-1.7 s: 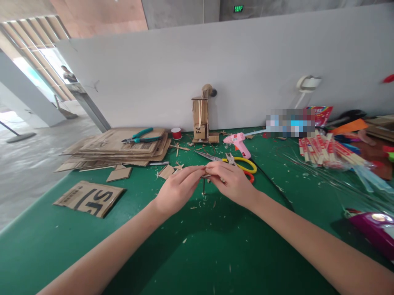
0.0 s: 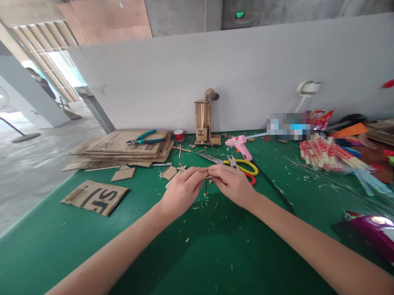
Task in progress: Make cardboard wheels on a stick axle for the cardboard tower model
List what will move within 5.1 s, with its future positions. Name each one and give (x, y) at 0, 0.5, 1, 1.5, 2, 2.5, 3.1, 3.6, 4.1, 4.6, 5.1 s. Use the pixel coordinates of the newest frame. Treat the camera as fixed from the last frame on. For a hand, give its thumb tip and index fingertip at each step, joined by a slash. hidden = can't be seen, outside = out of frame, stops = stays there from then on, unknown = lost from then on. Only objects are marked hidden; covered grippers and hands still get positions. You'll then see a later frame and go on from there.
thin wooden stick: (206, 187) (206, 189) (207, 188) (201, 170) (198, 173) (195, 176) (203, 174) (205, 177) (207, 175) (206, 172) (203, 174)
pale-rimmed cardboard wheel: (207, 178) (207, 179) (208, 180) (205, 177) (204, 177) (203, 177) (202, 169) (199, 170) (198, 165) (195, 164) (191, 163)
small brown cardboard disc: hidden hidden hidden (204, 175) (202, 175) (200, 176) (199, 168) (197, 169) (195, 165) (192, 162) (189, 162)
left hand: (202, 178)/(209, 177) (201, 181)/(208, 181) (202, 185)/(208, 186) (200, 182)/(203, 177) (208, 189)/(208, 172) (211, 183)/(206, 178) (207, 174)/(205, 170) (206, 176)/(201, 171) (204, 172)/(201, 168) (200, 167)/(197, 165) (197, 167)/(195, 164)
right hand: (213, 177)/(206, 176) (213, 179)/(205, 179) (212, 183)/(206, 184) (207, 182)/(208, 172) (206, 180)/(202, 184) (205, 183)/(207, 193) (211, 179)/(223, 190) (213, 181)/(218, 192) (213, 177)/(225, 186) (216, 176)/(219, 186) (210, 176)/(221, 186)

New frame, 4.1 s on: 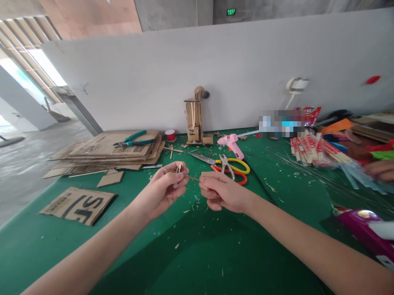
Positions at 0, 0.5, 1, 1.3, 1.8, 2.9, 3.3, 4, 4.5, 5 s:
thin wooden stick: (192, 179) (192, 176) (188, 177) (188, 175) (184, 176) (183, 177) (187, 178) (202, 178) (207, 185) (189, 177)
pale-rimmed cardboard wheel: (180, 170) (177, 168) (173, 167) (171, 166) (167, 164) (164, 167) (160, 165) (174, 182) stops
small brown cardboard disc: (178, 169) (176, 166) (172, 166) (170, 165) (166, 163) hidden hidden hidden (168, 167) (172, 171)
left hand: (187, 176)/(185, 171) (184, 171)/(182, 168) (180, 171)/(179, 167) (178, 170)/(178, 167) (173, 169)/(173, 164) (168, 166)/(170, 163) (165, 166)/(165, 161) (172, 181)/(177, 179) (173, 170)/(176, 162) (178, 174)/(179, 174)
right hand: (199, 180)/(211, 190) (202, 179)/(206, 189) (195, 179)/(207, 190) (198, 181)/(206, 192) (193, 179)/(204, 192) (191, 178)/(202, 191) (200, 184)/(203, 191) (203, 170)/(203, 172) (214, 184)/(216, 192) (195, 183)/(188, 179)

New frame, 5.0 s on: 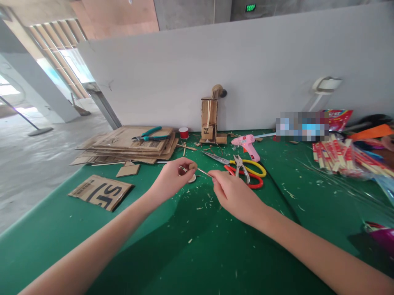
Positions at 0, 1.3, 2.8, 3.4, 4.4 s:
thin wooden stick: (207, 175) (208, 177) (210, 182) hidden (207, 187)
small brown cardboard disc: (191, 167) (200, 172) (205, 180) (208, 183) (204, 185)
left hand: (197, 171)/(198, 171) (198, 174)/(203, 171) (203, 179)/(206, 179) (205, 186)/(211, 182) (209, 193)/(213, 187)
right hand: (215, 180)/(207, 176) (215, 185)/(207, 181) (213, 185)/(216, 192) (211, 187)/(214, 192) (209, 184)/(215, 201)

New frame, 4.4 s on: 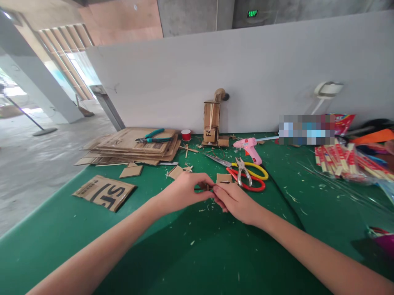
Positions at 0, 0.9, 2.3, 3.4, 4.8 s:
thin wooden stick: (210, 188) (214, 172) (214, 183) hidden hidden
small brown cardboard disc: (207, 187) (205, 170) (206, 177) (205, 177) (183, 148)
red and yellow scissors: (243, 170) (243, 170) (243, 170) (235, 169) (226, 188)
silver metal punch pliers: (242, 169) (242, 169) (242, 167) (215, 184) (215, 184)
left hand: (212, 194)/(216, 189) (205, 171)/(208, 163) (208, 176)/(207, 184) (210, 180)/(209, 184) (188, 149)/(186, 155)
right hand: (212, 186)/(218, 203) (217, 177)/(214, 172) (233, 171)/(240, 169) (257, 179)/(251, 179) (224, 201)/(221, 200)

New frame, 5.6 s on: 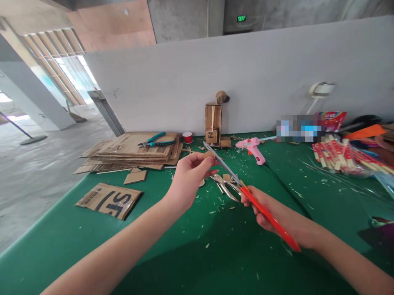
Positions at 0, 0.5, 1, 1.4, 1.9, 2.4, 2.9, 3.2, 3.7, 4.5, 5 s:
small brown cardboard disc: (209, 157) (212, 158) (212, 159) (212, 160) (213, 161) (213, 161) (209, 160) (208, 164) (217, 184) (220, 175) (206, 168)
red and yellow scissors: (248, 193) (249, 194) (247, 194) (246, 196) (247, 197) (247, 196) (250, 190) (250, 176) (244, 166) (252, 168) (252, 168)
silver metal punch pliers: (224, 184) (224, 184) (224, 184) (224, 184) (224, 184) (224, 184) (224, 184) (224, 184) (224, 184) (224, 184) (224, 169)
left hand: (217, 157)/(214, 161) (219, 159)/(217, 163) (217, 159)/(216, 164) (218, 160)/(215, 165) (219, 160)/(217, 164) (218, 160)/(216, 165) (213, 162)/(209, 167) (212, 165)/(210, 171) (220, 192)/(220, 189) (223, 176)/(218, 173) (209, 168)/(206, 165)
right hand: (245, 207)/(242, 206) (245, 207)/(244, 209) (244, 206)/(246, 211) (242, 207)/(246, 212) (242, 207)/(251, 213) (245, 209)/(244, 211) (241, 201)/(247, 207) (249, 186)/(259, 191) (244, 160)/(241, 158) (225, 176)/(223, 180) (232, 177)/(228, 175)

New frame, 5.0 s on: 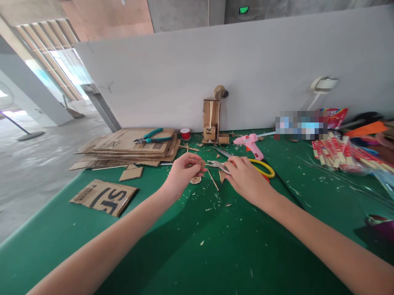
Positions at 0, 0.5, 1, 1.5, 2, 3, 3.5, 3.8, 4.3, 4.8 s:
thin wooden stick: (212, 179) (216, 166) (211, 169) (210, 173) (212, 171) (213, 172) (211, 177) (211, 178) (211, 179) (212, 175)
small brown cardboard disc: (201, 165) (202, 166) (196, 163) (197, 166) (208, 173) (210, 171) (208, 175) (209, 176) hidden hidden
left hand: (204, 165)/(201, 161) (204, 163)/(199, 161) (200, 165)/(200, 160) (197, 167)/(201, 163) (208, 175)/(216, 166) (207, 175)/(214, 169) (204, 177)/(215, 170) (209, 182)/(213, 179) (205, 180)/(206, 176) (203, 175)/(207, 173)
right hand: (228, 174)/(224, 172) (229, 173)/(229, 176) (225, 175)/(224, 179) (224, 184)/(220, 188) (218, 177)/(214, 182) (219, 177)/(216, 185) (216, 181)/(215, 188) (218, 179)/(217, 188) (221, 183)/(219, 190) (219, 176)/(219, 183)

